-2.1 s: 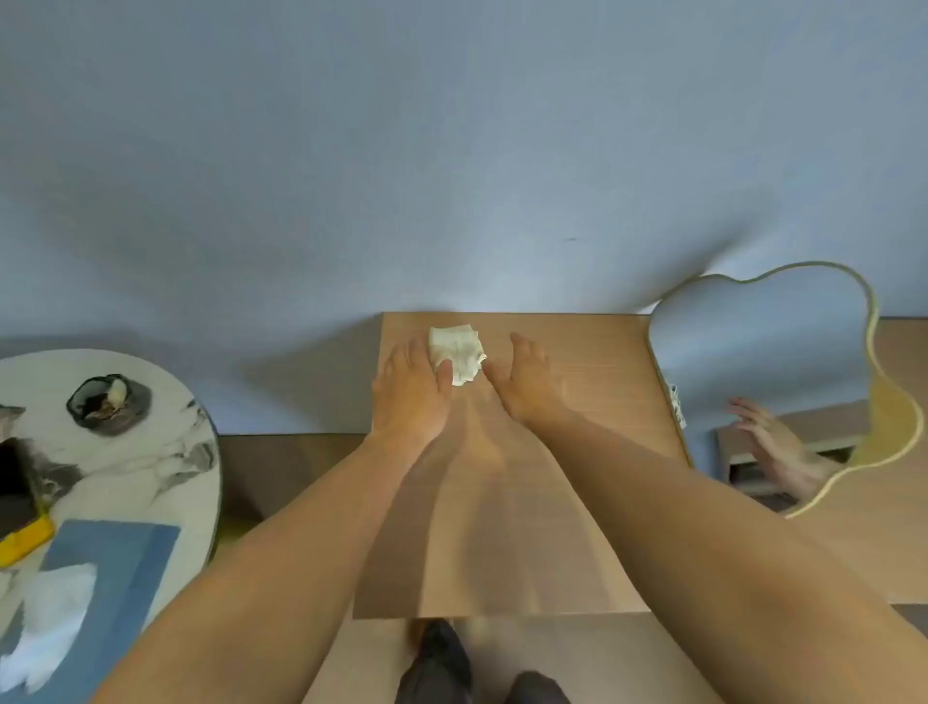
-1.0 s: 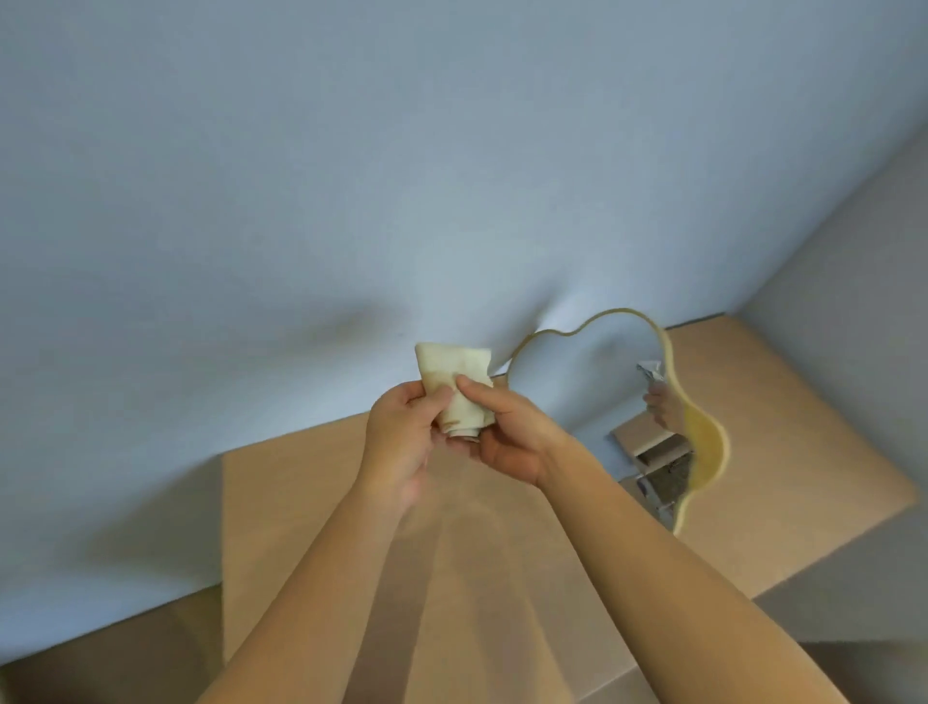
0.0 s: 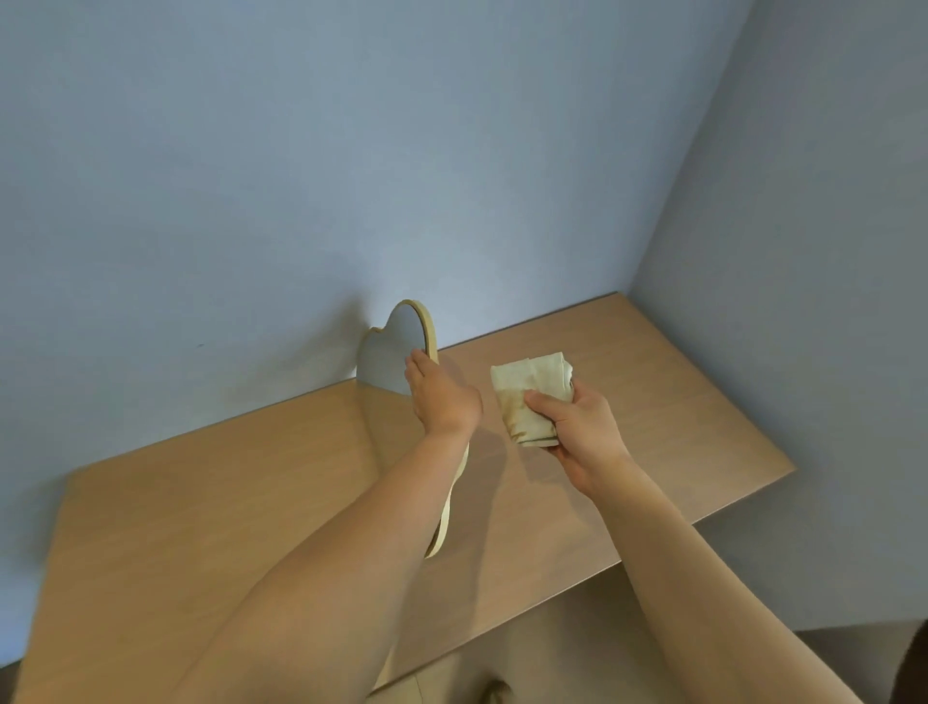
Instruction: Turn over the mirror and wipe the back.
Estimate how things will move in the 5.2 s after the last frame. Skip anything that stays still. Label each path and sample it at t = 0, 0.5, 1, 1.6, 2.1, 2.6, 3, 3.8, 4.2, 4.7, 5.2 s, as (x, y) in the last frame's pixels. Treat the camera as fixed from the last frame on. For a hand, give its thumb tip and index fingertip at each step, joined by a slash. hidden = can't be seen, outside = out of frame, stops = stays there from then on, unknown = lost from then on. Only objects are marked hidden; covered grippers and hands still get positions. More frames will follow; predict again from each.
folded cream cloth: (531, 395) (372, 460) (255, 514) (414, 522) (333, 538) (288, 503) (337, 510) (355, 494) (297, 449) (260, 429) (261, 414)
cloud-shaped wooden mirror: (406, 421) (328, 444) (303, 473) (298, 482) (296, 478) (296, 477) (286, 484) (287, 486) (289, 489) (280, 490) (280, 489)
left hand: (452, 394)/(410, 352) (310, 448)/(312, 392) (239, 489)/(234, 460) (231, 505)/(224, 474) (231, 507)/(228, 476) (220, 492)/(228, 467) (216, 489)/(224, 462) (247, 524)/(227, 464) (248, 527)/(228, 461) (234, 528)/(224, 458) (225, 528)/(223, 458)
right hand: (525, 396)/(529, 379) (369, 466)/(374, 444) (237, 515)/(270, 503) (405, 528)/(426, 525) (332, 539)/(353, 543) (282, 503)/(306, 501) (334, 505)/(359, 510) (351, 488)/(371, 495) (297, 440)/(310, 443) (259, 418)/(286, 423) (258, 401)/(289, 409)

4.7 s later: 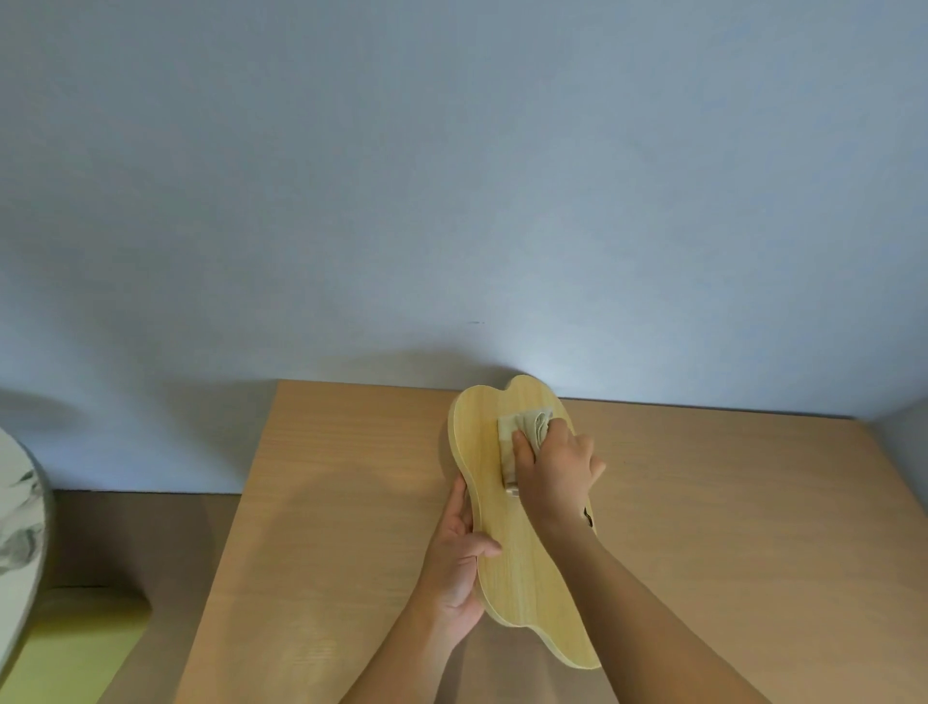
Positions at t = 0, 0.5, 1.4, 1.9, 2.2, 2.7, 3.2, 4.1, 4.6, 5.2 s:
folded cream cloth: (522, 443) (510, 418) (583, 454) (534, 406) (591, 430) (568, 416) (521, 404) (558, 487) (595, 484) (635, 491)
left hand: (508, 559)/(497, 467) (500, 554)/(493, 464) (493, 555)/(484, 465) (487, 558)/(481, 469) (487, 560)/(479, 469) (487, 556)/(475, 468) (489, 550)/(477, 464) (501, 550)/(487, 460) (504, 552)/(487, 460) (515, 551)/(492, 455)
right hand: (522, 429)/(541, 444) (513, 405)/(529, 421) (586, 446)/(595, 467) (535, 396)/(544, 412) (592, 418)/(604, 429) (572, 406)/(580, 424) (521, 391)/(526, 405) (556, 473)/(557, 492) (594, 470)/(597, 476) (619, 499)/(631, 505)

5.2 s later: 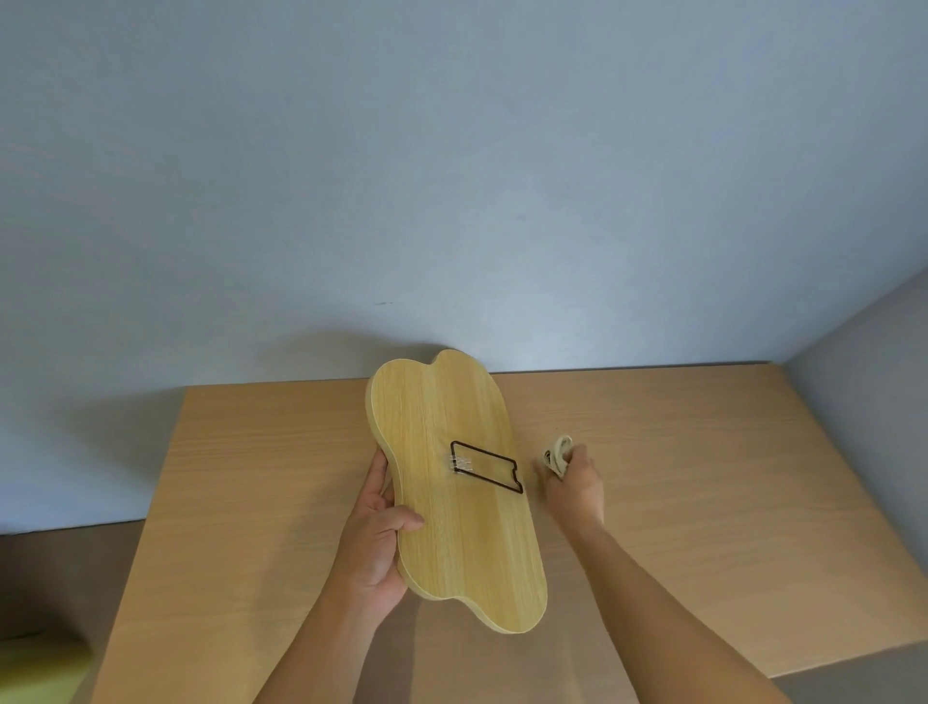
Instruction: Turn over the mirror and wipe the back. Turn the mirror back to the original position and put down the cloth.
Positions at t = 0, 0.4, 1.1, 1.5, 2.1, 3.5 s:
folded cream cloth: (560, 454) (573, 461) (598, 473) (598, 473) (598, 473) (245, 432)
cloud-shaped wooden mirror: (455, 486) (461, 486) (537, 459) (573, 451) (584, 454) (511, 419)
left hand: (429, 530)/(405, 436) (437, 528)/(413, 433) (576, 483)/(534, 387) (665, 466)/(629, 382) (697, 447)/(637, 392) (209, 434)/(211, 443)
right hand: (547, 465)/(559, 469) (490, 479)/(487, 427) (567, 456)/(555, 427) (625, 434)/(614, 438) (677, 426)/(673, 404) (224, 417)/(233, 418)

